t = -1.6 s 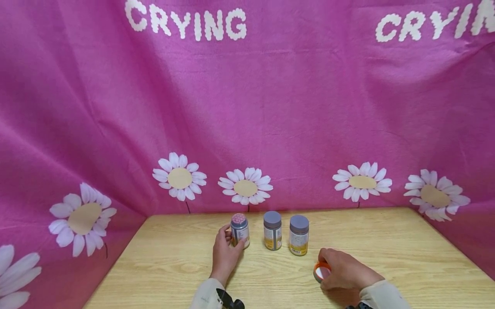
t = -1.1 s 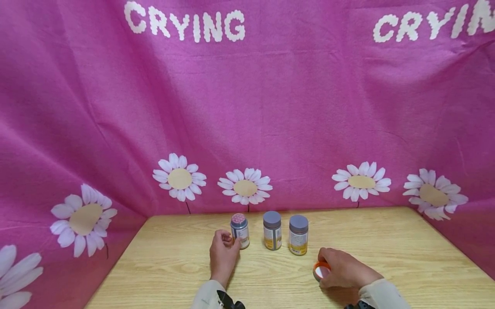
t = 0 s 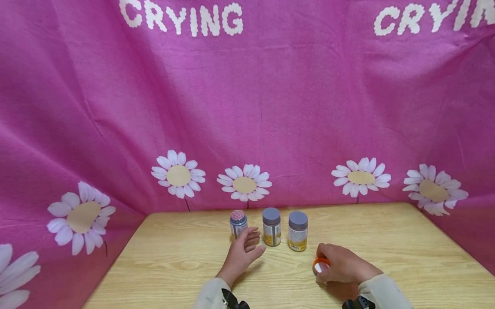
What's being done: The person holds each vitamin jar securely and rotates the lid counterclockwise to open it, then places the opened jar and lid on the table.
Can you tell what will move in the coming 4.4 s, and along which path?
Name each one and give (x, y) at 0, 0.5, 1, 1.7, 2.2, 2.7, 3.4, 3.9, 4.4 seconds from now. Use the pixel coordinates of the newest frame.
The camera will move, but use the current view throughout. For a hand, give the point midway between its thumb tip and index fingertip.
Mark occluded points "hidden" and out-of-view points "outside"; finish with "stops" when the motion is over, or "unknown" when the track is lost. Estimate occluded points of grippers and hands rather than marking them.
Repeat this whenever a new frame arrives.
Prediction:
vitamin jar with white and yellow label: (271, 232) (271, 232) (271, 231) (271, 232) (272, 240) (272, 244) (272, 257) (278, 269) (279, 271)
grey lid with orange inside: (271, 215) (271, 215) (271, 215) (271, 216) (271, 225) (272, 228) (280, 243) (290, 257) (293, 259)
left hand: (263, 233) (270, 228) (275, 224) (276, 226) (277, 232) (277, 236) (279, 250) (285, 262) (287, 266)
right hand: (317, 265) (315, 264) (315, 263) (315, 263) (314, 263) (314, 259) (296, 252) (289, 252) (286, 257)

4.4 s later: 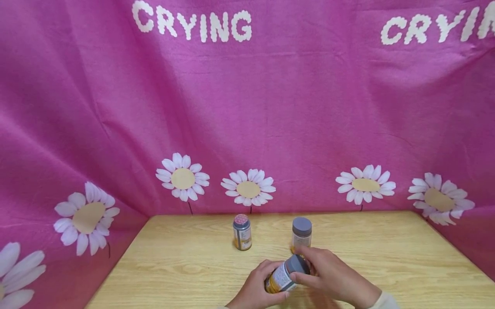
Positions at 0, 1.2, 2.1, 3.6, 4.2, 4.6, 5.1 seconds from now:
right hand: (291, 263) (293, 262) (290, 260) (298, 255) (295, 262) stops

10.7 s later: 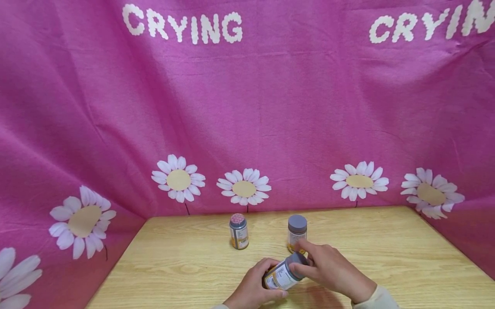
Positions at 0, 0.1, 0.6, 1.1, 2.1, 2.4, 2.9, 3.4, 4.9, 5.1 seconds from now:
right hand: (293, 256) (292, 257) (293, 260) (297, 263) (297, 247) (298, 251) (294, 253) (294, 257) (297, 256) (298, 254)

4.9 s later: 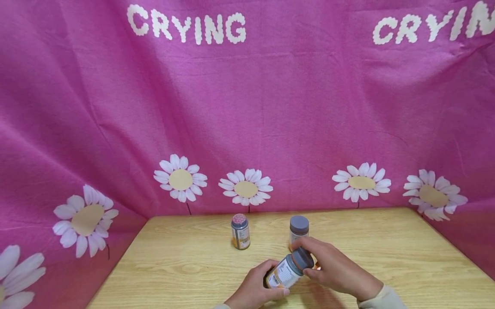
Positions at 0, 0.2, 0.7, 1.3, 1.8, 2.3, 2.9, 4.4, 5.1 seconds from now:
vitamin jar with white and yellow label: (284, 273) (284, 272) (282, 267) (276, 256) (272, 248) (269, 240) (267, 236) (267, 232) (266, 231)
grey lid with orange inside: (302, 258) (304, 257) (306, 256) (303, 261) (303, 265) (301, 270) (301, 273) stops
left hand: (289, 272) (288, 271) (286, 267) (280, 255) (276, 247) (274, 240) (271, 235) (271, 231) (269, 230)
right hand: (299, 256) (300, 255) (301, 252) (301, 259) (302, 262) (300, 267) (299, 271) (305, 273) (305, 274)

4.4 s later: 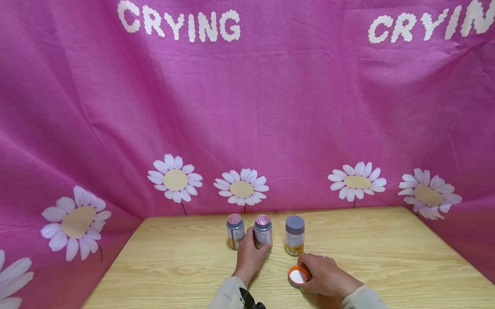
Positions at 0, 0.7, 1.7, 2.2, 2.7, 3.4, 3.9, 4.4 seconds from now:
left hand: (266, 231) (265, 230) (262, 231) (262, 234) (277, 239) (290, 237) (296, 231) (297, 232)
right hand: (301, 274) (301, 274) (298, 266) (299, 263) (299, 258) (305, 246) (303, 233) (301, 233)

